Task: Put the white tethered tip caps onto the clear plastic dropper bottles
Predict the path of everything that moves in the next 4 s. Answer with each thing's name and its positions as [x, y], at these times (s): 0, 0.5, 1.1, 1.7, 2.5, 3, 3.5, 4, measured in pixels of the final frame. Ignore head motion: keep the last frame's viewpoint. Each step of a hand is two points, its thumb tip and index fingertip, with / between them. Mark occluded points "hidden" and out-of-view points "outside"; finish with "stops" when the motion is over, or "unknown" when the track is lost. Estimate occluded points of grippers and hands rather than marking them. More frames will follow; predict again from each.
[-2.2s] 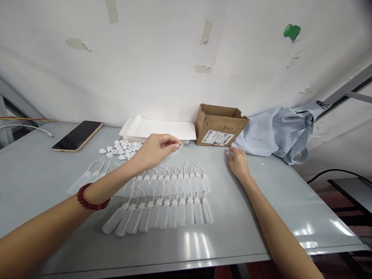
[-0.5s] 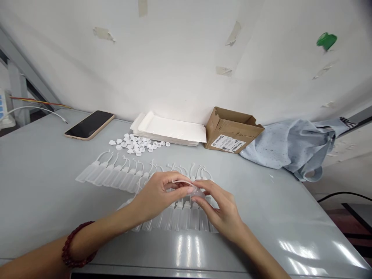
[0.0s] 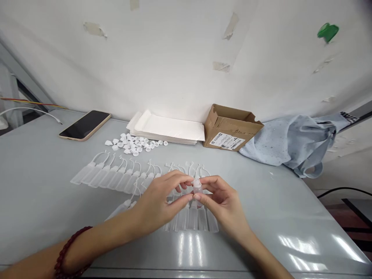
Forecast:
clear plastic dropper bottle: [198, 194] [210, 195] [227, 215] [222, 200] [201, 164] [198, 168] [183, 186] [181, 192]
thin white tether with tip cap: hidden hidden hidden hidden [198, 145] [193, 152] hidden hidden
white cone cap: hidden hidden hidden hidden hidden [178, 157] [176, 184] [174, 187]
left hand: [192, 195]/[196, 184] [212, 205]/[216, 186] [231, 229]/[230, 210] [224, 206]/[226, 189] [162, 144]/[162, 147] [173, 158]/[172, 159] [172, 187]/[175, 185] [179, 192]/[174, 194]
right hand: [196, 194]/[199, 186] [207, 189]/[213, 186] [225, 204]/[228, 214] [220, 194]/[218, 195] [200, 163]/[200, 158] [198, 170]/[195, 164] [185, 192]/[175, 179] [188, 197]/[175, 185]

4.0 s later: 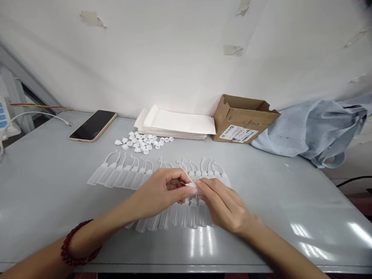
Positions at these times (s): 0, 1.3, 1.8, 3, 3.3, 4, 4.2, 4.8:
clear plastic dropper bottle: [199, 191] [210, 192] [211, 197] [228, 156] [226, 151] [217, 153] stops
thin white tether with tip cap: hidden [185, 177] [186, 192] [215, 140] [219, 136] [209, 141] stops
white cone cap: [191, 186] [197, 187] [200, 193] [221, 145] [223, 143] [212, 147] stops
clear dropper bottle with tether: [227, 184] [227, 184] [227, 184] [227, 184] [227, 184] [227, 184] [228, 184] [229, 165]
white cone cap: hidden hidden hidden hidden [148, 149] [150, 151] [151, 151] [173, 160]
left hand: [197, 191]/[192, 193] [199, 192]/[197, 197] [197, 197]/[197, 198] [150, 148]/[150, 147] [149, 150]/[147, 151] [152, 152]/[153, 151] [153, 151]/[152, 150] [175, 158]/[177, 159]
right hand: [205, 195]/[194, 185] [204, 195]/[206, 186] [205, 194]/[206, 193] [224, 157]/[223, 153] [225, 153]/[218, 148] [230, 188]/[223, 174] [229, 194]/[221, 176] [231, 176]/[226, 157]

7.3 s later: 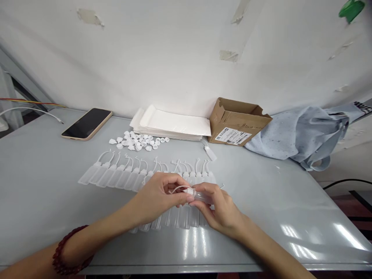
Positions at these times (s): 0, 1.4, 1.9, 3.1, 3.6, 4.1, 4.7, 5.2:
clear dropper bottle with tether: [203, 198] [201, 203] [199, 206] [220, 159] [223, 157] stops
white cone cap: [189, 191] [190, 198] [190, 201] [214, 154] [219, 152] stops
clear dropper bottle with tether: [226, 214] [226, 214] [226, 214] [226, 214] [226, 214] [228, 210] [234, 178] [203, 189]
white cone cap: hidden hidden hidden [147, 153] [151, 154] [151, 154] [161, 153] [186, 184]
left hand: [193, 196]/[193, 196] [192, 201]/[195, 206] [188, 206]/[196, 209] [147, 152]/[151, 150] [152, 155]/[153, 154] [152, 155]/[154, 154] [163, 154]/[162, 153] [189, 185]/[193, 182]
right hand: [194, 201]/[195, 191] [187, 211]/[190, 185] [195, 197]/[191, 201] [223, 156]/[225, 153] [233, 229]/[226, 202] [232, 227]/[226, 204] [232, 182]/[226, 170] [208, 189]/[202, 182]

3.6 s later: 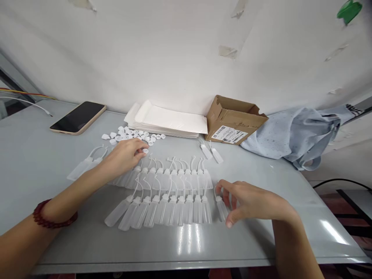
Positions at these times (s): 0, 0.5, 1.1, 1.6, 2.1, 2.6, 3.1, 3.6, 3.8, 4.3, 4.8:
clear dropper bottle with tether: [222, 208] [221, 207] [228, 175] [199, 186] [198, 199] [192, 203] [184, 191] [181, 198] [183, 200] [187, 199] [184, 193]
white cone cap: [145, 150] [145, 151] [155, 150] [178, 180] [184, 190] [182, 193] [168, 184] [169, 191] [171, 192] [177, 196] [176, 188]
left hand: [147, 152]/[148, 150] [146, 152]/[148, 150] [157, 150]/[157, 149] [183, 182]/[188, 179] [187, 193]/[189, 192] [190, 199]/[183, 201] [174, 189]/[181, 188] [177, 195]/[180, 196] [180, 198]/[182, 196] [182, 200]/[180, 203] [180, 189]/[176, 197]
right hand: [226, 225]/[220, 200] [225, 224]/[219, 201] [226, 179]/[221, 167] [202, 186]/[196, 179] [191, 190]/[190, 197] [189, 187]/[193, 201] [179, 175]/[180, 192] [178, 187]/[184, 198] [183, 186]/[186, 200] [188, 184]/[187, 198] [183, 188]/[183, 194]

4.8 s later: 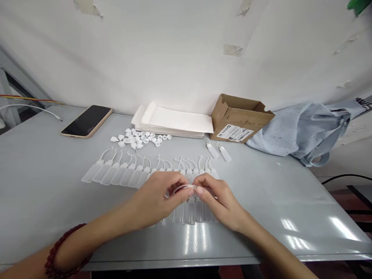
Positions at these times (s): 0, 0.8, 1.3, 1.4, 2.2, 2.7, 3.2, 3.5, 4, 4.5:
clear dropper bottle with tether: [198, 192] [201, 195] [199, 188] [208, 168] [233, 151] [234, 148] stops
white cone cap: [192, 188] [196, 189] [194, 185] [203, 165] [224, 145] [226, 144] [228, 148] stops
clear dropper bottle with tether: [218, 210] [218, 210] [218, 210] [218, 210] [218, 210] [218, 210] [218, 210] [218, 210] [220, 210] [222, 180]
white cone cap: hidden hidden hidden hidden [157, 145] [159, 143] [166, 146] [167, 147] [167, 149] [179, 174]
left hand: [193, 189]/[188, 196] [196, 192]/[194, 198] [189, 182]/[186, 189] [175, 162]/[175, 166] [154, 144]/[160, 144] [157, 144]/[160, 141] [166, 150]/[168, 144] [168, 151]/[168, 146] [168, 152]/[168, 149] [182, 178]/[179, 176]
right hand: [195, 188]/[194, 193] [199, 187]/[198, 194] [200, 181]/[197, 184] [212, 165]/[206, 166] [225, 147]/[229, 144] [231, 147]/[230, 144] [224, 226]/[215, 197] [221, 233]/[212, 197] [226, 221]/[214, 201] [223, 191]/[219, 171]

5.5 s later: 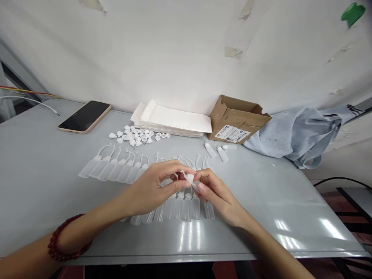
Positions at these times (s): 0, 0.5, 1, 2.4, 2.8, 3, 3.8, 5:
white cone cap: [189, 178] [193, 185] [188, 186] [190, 183] [187, 187] [188, 187] [188, 188] [192, 193]
left hand: [190, 181]/[198, 179] [193, 188]/[197, 187] [191, 185]/[187, 195] [193, 181]/[186, 196] [187, 188]/[183, 196] [183, 187]/[188, 191] [193, 192]/[188, 195] [195, 196]/[190, 206]
right hand: [199, 184]/[195, 187] [197, 184]/[196, 192] [194, 190]/[187, 187] [193, 189]/[189, 181] [191, 195]/[193, 183] [190, 191]/[195, 184] [192, 195]/[195, 193] [201, 189]/[195, 191]

